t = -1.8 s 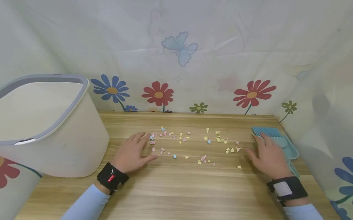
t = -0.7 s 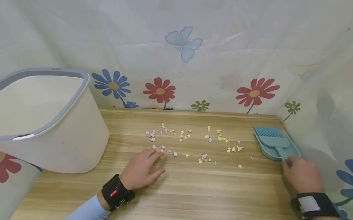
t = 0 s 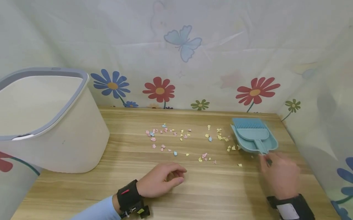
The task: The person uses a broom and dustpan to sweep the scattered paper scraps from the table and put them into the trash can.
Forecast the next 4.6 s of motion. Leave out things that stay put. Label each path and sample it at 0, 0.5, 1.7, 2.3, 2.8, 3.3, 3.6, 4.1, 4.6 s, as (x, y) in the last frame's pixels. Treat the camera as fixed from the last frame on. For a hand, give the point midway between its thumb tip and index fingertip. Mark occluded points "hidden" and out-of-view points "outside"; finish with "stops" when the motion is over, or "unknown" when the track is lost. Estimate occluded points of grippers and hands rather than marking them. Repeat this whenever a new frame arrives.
light blue dustpan: (256, 142) (184, 148) (175, 160) (171, 173) (165, 179) (166, 179) (168, 179) (171, 178) (180, 173)
small blue hand brush: (253, 133) (180, 138) (176, 151) (207, 155) (221, 172) (223, 162) (224, 149) (212, 152) (198, 151)
pastel paper scraps: (204, 157) (204, 157) (204, 157) (204, 157) (204, 157) (204, 157) (204, 157) (204, 156) (197, 161)
left hand: (188, 172) (198, 163) (177, 182) (161, 189) (151, 188) (157, 189) (157, 189) (160, 189) (167, 185)
right hand: (264, 155) (197, 164) (176, 184) (228, 148) (231, 153) (229, 150) (230, 140) (216, 148) (201, 152)

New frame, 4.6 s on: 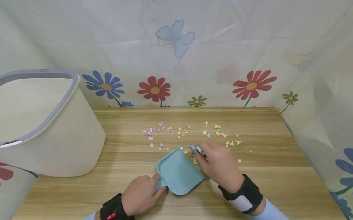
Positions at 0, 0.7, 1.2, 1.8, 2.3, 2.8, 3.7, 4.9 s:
small blue hand brush: (195, 150) (193, 143) (188, 150) (203, 140) (241, 140) (257, 148) (203, 157) (202, 152)
pastel paper scraps: (195, 159) (183, 161) stops
left hand: (166, 185) (163, 181) (163, 181) (163, 179) (163, 179) stops
right hand: (199, 151) (200, 141) (192, 151) (211, 133) (247, 130) (261, 137) (205, 156) (206, 138)

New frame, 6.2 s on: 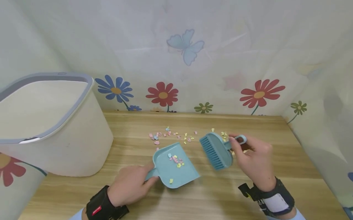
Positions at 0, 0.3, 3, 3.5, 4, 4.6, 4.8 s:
light blue dustpan: (174, 166) (157, 154) hidden hidden hidden (167, 153) (175, 164)
small blue hand brush: (218, 150) (230, 160) (237, 164) stops
pastel paper scraps: (176, 161) (160, 148) hidden hidden hidden hidden hidden
left hand: (161, 172) (143, 167) unknown
right hand: (231, 137) (244, 143) (252, 147) (250, 147) (246, 148) stops

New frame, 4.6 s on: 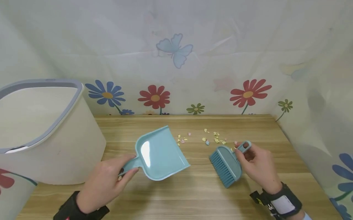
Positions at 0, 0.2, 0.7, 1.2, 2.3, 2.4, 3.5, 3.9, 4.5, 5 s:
light blue dustpan: (159, 155) (169, 165) (179, 174) stops
small blue hand brush: (227, 164) (227, 164) (224, 136) (208, 146) (211, 152) (206, 154) (205, 149) (197, 161) (200, 149) (197, 157)
left hand: (142, 162) (155, 168) (166, 174) (169, 178) (169, 183) stops
right hand: (237, 147) (236, 146) (226, 137) (216, 145) (215, 152) (211, 155) (209, 150) (201, 160) (207, 150) (203, 156)

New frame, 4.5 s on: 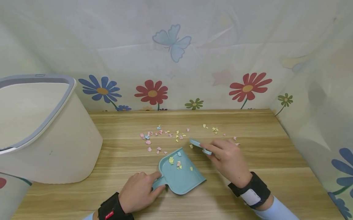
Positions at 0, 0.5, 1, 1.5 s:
light blue dustpan: (180, 172) (179, 172) (179, 171) (175, 164)
small blue hand brush: (199, 146) (196, 154) (203, 155) (210, 150)
left hand: (167, 180) (166, 180) (166, 179) (162, 171)
right hand: (206, 147) (202, 154) (210, 147) (217, 141)

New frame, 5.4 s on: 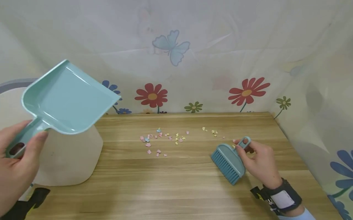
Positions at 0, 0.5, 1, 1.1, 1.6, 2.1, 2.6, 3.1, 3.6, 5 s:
light blue dustpan: (66, 99) (134, 135) (167, 166) (171, 168) (177, 173) stops
small blue hand brush: (229, 163) (229, 162) (229, 162) (229, 162) (229, 162) (239, 136) (240, 135) (218, 149) (204, 154) (196, 160)
left hand: (52, 126) (118, 151) (153, 168) (157, 170) (164, 173) stops
right hand: (236, 143) (236, 143) (237, 143) (237, 143) (236, 143) (246, 131) (243, 136) (216, 154) (208, 153) (199, 164)

